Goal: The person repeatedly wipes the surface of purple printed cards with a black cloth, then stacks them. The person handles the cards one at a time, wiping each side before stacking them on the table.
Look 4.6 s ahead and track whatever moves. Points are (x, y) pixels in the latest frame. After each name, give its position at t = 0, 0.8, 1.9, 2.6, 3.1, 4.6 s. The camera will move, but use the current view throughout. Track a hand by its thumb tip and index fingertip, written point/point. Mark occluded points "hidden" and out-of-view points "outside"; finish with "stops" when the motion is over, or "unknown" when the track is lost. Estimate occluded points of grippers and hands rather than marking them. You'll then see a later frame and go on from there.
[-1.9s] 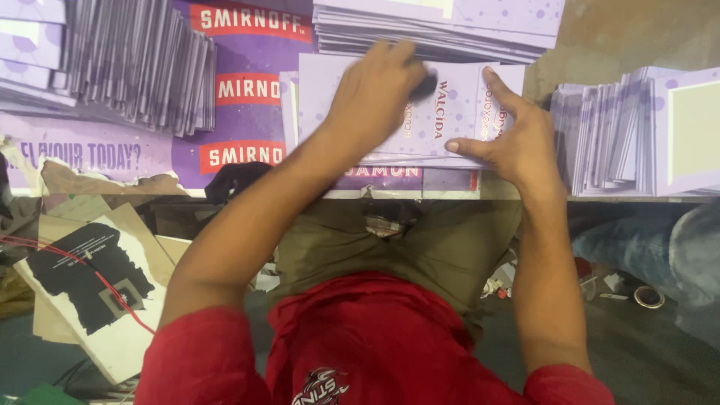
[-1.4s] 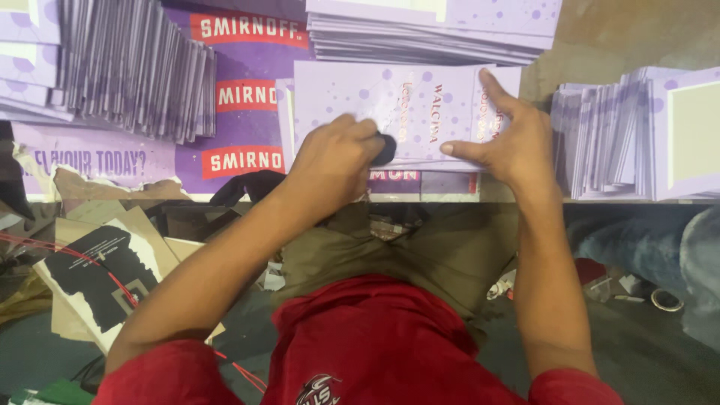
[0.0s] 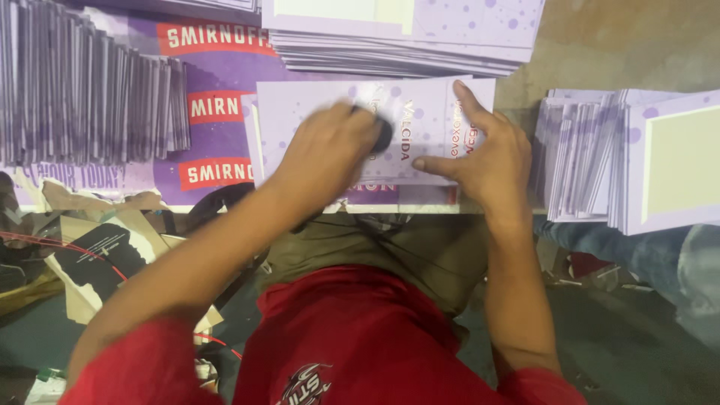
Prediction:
black cloth: (378, 133) (364, 150) (325, 207) (330, 215) (323, 206) (336, 209)
left hand: (361, 146)/(368, 138) (340, 157)/(353, 153) (387, 99)/(394, 95) (383, 127)/(373, 101) (385, 97)/(389, 97) (365, 128)/(376, 124)

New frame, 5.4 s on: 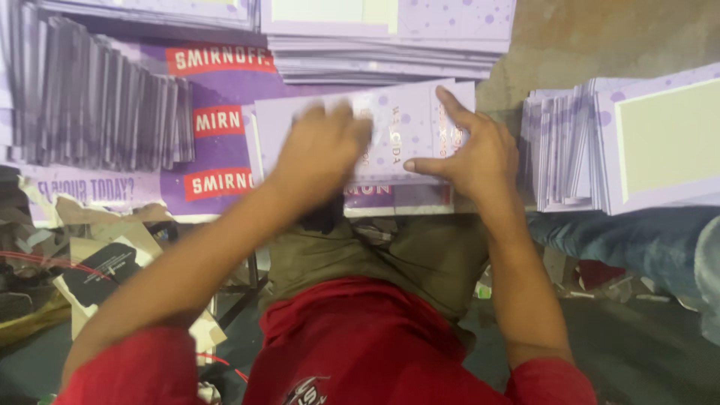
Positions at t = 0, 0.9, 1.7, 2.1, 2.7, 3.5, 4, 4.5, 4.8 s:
black cloth: (326, 214) (315, 202) (320, 215) (316, 212) (309, 184) (309, 184) (303, 192) (301, 199) (298, 200)
left hand: (352, 143)/(355, 137) (358, 112)/(365, 111) (357, 132)/(364, 133) (342, 143)/(346, 137) (357, 122)/(349, 105) (358, 123)/(352, 104) (339, 149)/(337, 120) (314, 163)/(307, 130) (311, 158)/(304, 137)

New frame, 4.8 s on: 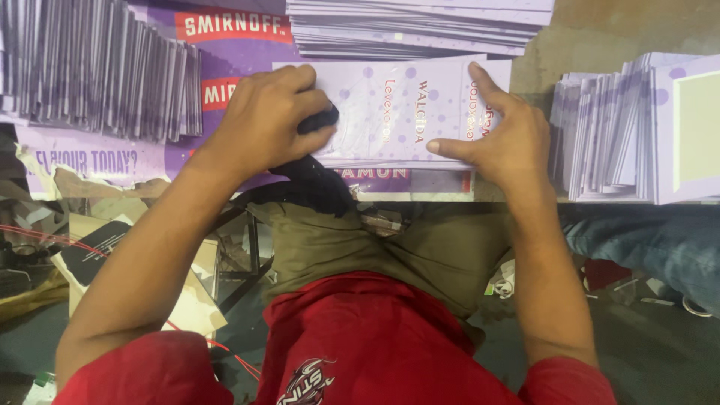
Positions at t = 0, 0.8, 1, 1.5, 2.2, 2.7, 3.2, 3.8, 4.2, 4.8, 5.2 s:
black cloth: (315, 180) (310, 187) (312, 188) (310, 191) (311, 193) (312, 196) (310, 196) (312, 205) (326, 198) (290, 194) (330, 136)
left hand: (330, 135)/(323, 112) (328, 158)/(314, 141) (351, 150)/(336, 139) (329, 142)/(326, 139) (339, 140)/(336, 139) (346, 160)/(345, 158) (295, 174)/(315, 170) (331, 153)/(340, 143) (431, 133)/(446, 108) (286, 139)/(291, 130) (432, 125)/(449, 93)
right hand: (433, 151)/(474, 66) (437, 153)/(478, 67) (437, 152)/(478, 66) (435, 152)/(475, 66) (436, 150)/(480, 63) (435, 151)/(478, 65) (436, 149)/(480, 61) (436, 147)/(477, 60) (436, 140)/(476, 54) stops

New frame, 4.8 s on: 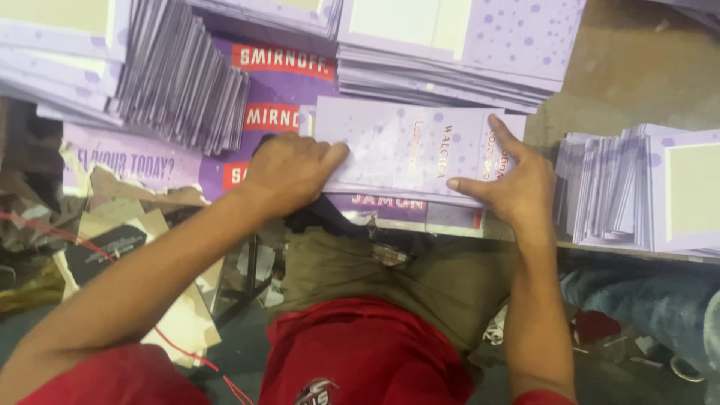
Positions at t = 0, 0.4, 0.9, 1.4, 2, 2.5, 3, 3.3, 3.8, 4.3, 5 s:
black cloth: (317, 214) (361, 167) (318, 176) (338, 215) (376, 152) (394, 146) (401, 134) (365, 182) (372, 192) (399, 145) (370, 183)
left hand: (322, 164)/(328, 157) (452, 169)/(470, 145) (404, 176)/(417, 151) (326, 149)/(332, 139) (460, 106)/(468, 75) (482, 95)/(485, 73) (507, 109)/(509, 91) (407, 69)/(407, 60) (420, 82)/(421, 60) (498, 127)/(504, 104) (468, 159)/(472, 143)
right hand: (451, 186)/(494, 116) (453, 184)/(494, 115) (454, 184)/(496, 115) (456, 186)/(495, 117) (458, 190)/(496, 116) (460, 187)/(499, 127) (460, 179)/(495, 130) (460, 185)/(502, 116) (454, 187)/(496, 120) (463, 175)/(496, 125) (461, 175)/(499, 113)

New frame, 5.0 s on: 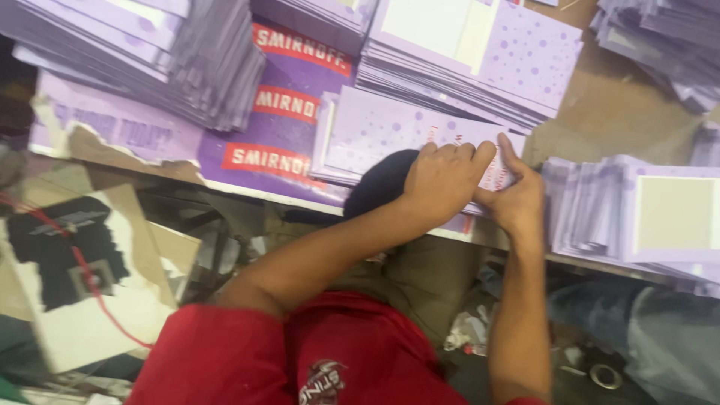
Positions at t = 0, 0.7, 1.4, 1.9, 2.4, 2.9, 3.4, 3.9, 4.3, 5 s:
black cloth: (380, 183) (390, 174) (395, 159) (332, 200) (386, 122) (338, 70) (334, 91) (342, 103) (343, 96) (270, 102)
left hand: (474, 170)/(479, 156) (477, 149)/(481, 131) (497, 135)/(501, 121) (356, 74)/(341, 66) (409, 121)/(392, 67) (373, 96)/(372, 84) (434, 138)/(445, 127) (355, 191)/(376, 186) (457, 120)/(461, 106) (286, 140)/(281, 120)

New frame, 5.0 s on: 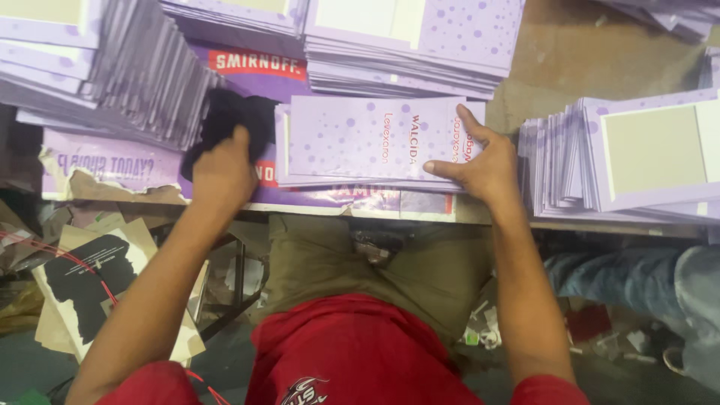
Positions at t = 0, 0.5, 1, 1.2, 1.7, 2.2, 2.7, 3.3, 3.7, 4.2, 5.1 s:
black cloth: (234, 124) (240, 141) (233, 138) (242, 148) (262, 136) (239, 149) stops
left hand: (256, 155)/(248, 138) (255, 174)/(243, 162) (311, 96)/(308, 93) (329, 133)/(338, 127) (255, 129)/(254, 114) (365, 163)/(359, 119) (426, 190)/(426, 108) (425, 194)/(429, 111) (423, 194)/(427, 112) (421, 159)/(416, 104) (391, 119)/(392, 100)
right hand: (428, 170)/(460, 109) (430, 170)/(464, 109) (433, 169)/(465, 108) (434, 169)/(464, 108) (433, 171)/(468, 109) (449, 150)/(459, 138) (444, 121)/(475, 101) (444, 111)/(468, 100) (445, 129)/(481, 105) (446, 176)/(479, 144) (444, 142)/(442, 122)

